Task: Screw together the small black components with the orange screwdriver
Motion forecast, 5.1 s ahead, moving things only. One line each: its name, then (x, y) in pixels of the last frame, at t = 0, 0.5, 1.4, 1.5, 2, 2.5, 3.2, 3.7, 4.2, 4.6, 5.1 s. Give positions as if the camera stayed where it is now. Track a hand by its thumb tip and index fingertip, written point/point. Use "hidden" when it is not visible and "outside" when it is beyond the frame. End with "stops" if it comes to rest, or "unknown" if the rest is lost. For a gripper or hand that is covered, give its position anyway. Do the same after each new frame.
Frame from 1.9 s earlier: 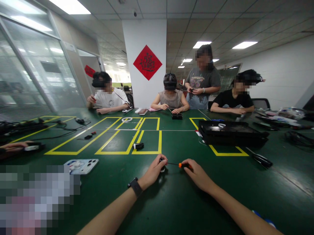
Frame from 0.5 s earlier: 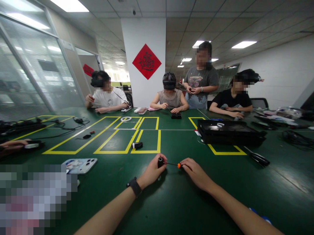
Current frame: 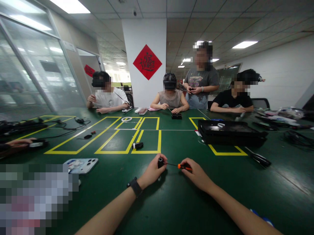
small black component with white label: (160, 163) (161, 163) (160, 163) (161, 163) (160, 163) (161, 163) (160, 163) (160, 163) (158, 162) (162, 169) (169, 170)
left hand: (166, 166)/(167, 162) (165, 166)/(167, 162) (166, 166)/(167, 162) (165, 166)/(167, 162) (165, 166)/(167, 161) (165, 166)/(167, 162) (165, 166)/(167, 162) (165, 166)/(167, 161) (163, 163)/(164, 160) (164, 170)/(169, 162) (172, 178)/(172, 154)
right hand: (183, 168)/(181, 166) (184, 169)/(181, 166) (184, 168)/(180, 166) (184, 168)/(180, 168) (184, 168)/(180, 166) (183, 169)/(180, 164) (183, 168)/(180, 164) (185, 167)/(181, 166) (186, 167)/(183, 165) (183, 172)/(182, 167) (174, 177)/(170, 165)

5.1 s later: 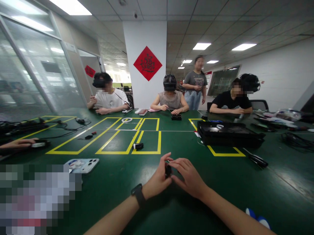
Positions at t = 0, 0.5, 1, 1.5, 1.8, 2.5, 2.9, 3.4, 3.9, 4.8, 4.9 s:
small black component with white label: (168, 170) (190, 164) (187, 164) (192, 162) (224, 157) (250, 160) stops
left hand: (171, 178)/(171, 155) (174, 176)/(172, 170) (173, 172)/(171, 173) (170, 168)/(171, 169) (169, 167)/(172, 167) (170, 163)/(173, 169) (171, 166)/(174, 173) (184, 186)/(184, 167) unknown
right hand: (174, 176)/(169, 165) (189, 156)/(188, 157) (192, 158)/(186, 156) (194, 166)/(191, 160) (225, 161)/(226, 159) (197, 164)/(194, 159) (175, 165)/(173, 167) (260, 163)/(260, 162) stops

